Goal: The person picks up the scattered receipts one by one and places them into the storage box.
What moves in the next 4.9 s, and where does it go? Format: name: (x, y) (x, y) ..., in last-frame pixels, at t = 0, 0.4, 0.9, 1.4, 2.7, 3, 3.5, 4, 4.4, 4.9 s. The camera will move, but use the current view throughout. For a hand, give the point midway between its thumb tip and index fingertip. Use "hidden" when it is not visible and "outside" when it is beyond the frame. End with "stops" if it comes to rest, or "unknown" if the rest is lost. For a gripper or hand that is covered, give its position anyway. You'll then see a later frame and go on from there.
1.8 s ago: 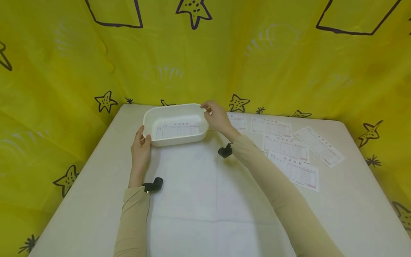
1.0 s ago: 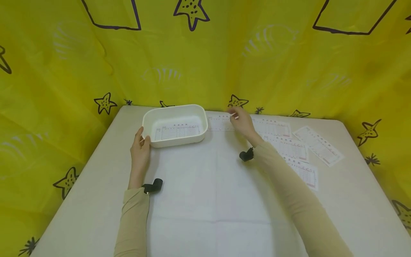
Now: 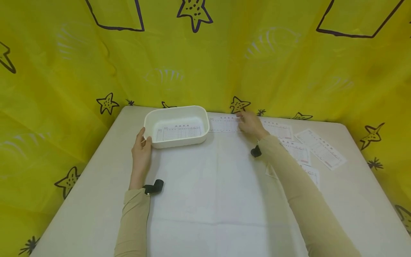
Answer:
white paper receipt: (227, 124) (227, 124) (227, 124) (228, 122) (233, 125) (234, 121) (233, 112) (212, 113) (194, 120) (178, 122)
right hand: (242, 120) (242, 120) (242, 120) (243, 121) (252, 118) (254, 115) (256, 106) (236, 105) (215, 110) (196, 112)

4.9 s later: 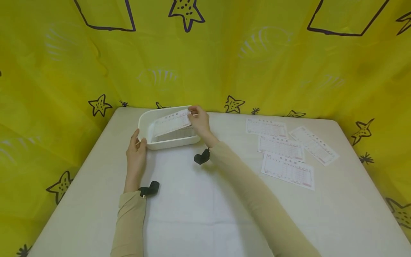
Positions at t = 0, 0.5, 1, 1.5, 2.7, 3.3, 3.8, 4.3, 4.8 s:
white paper receipt: (172, 123) (167, 128) (169, 131) (173, 134) stops
white paper receipt: (288, 171) (288, 171) (288, 171) (288, 171) (288, 171) (288, 171) (288, 171) (288, 171) (301, 171)
right hand: (191, 112) (183, 115) (188, 117) (196, 119) (253, 142) (287, 150) (304, 162) (310, 170) (312, 171)

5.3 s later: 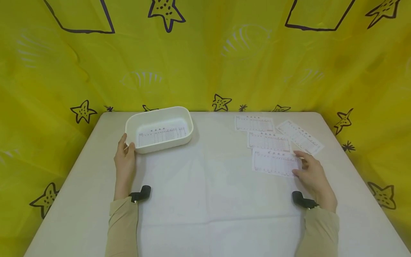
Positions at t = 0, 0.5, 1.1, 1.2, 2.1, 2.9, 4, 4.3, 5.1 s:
white paper receipt: (277, 163) (274, 163) (258, 161) (255, 161) (225, 140) (190, 121) (166, 120) (164, 123) (166, 132)
right hand: (298, 162) (300, 157) (284, 150) (280, 149) (253, 130) (217, 109) (186, 106) (183, 106) (186, 106)

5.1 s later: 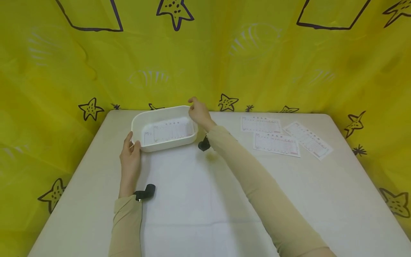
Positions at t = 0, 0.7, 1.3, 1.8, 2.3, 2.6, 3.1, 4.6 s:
right hand: (192, 105) (201, 109) (227, 117) (251, 121) (276, 131) (286, 135) (295, 137) (294, 143)

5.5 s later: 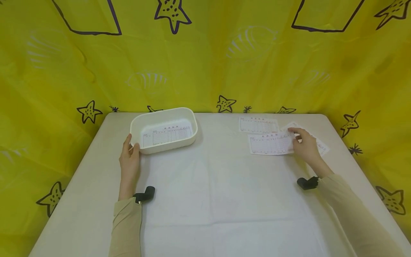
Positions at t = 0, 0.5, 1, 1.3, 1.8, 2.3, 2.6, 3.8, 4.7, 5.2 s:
white paper receipt: (272, 143) (265, 136) (243, 130) (229, 128) (207, 123) (185, 121) (174, 122) (161, 130) (168, 132) (168, 132)
right hand: (297, 135) (291, 128) (270, 124) (255, 122) (233, 118) (209, 115) (196, 114) (177, 113) (189, 111) (208, 113)

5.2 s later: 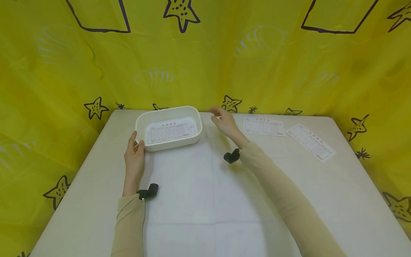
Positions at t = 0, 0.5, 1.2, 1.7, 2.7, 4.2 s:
right hand: (214, 113) (240, 114) (270, 118) (277, 121) (282, 124) (281, 123)

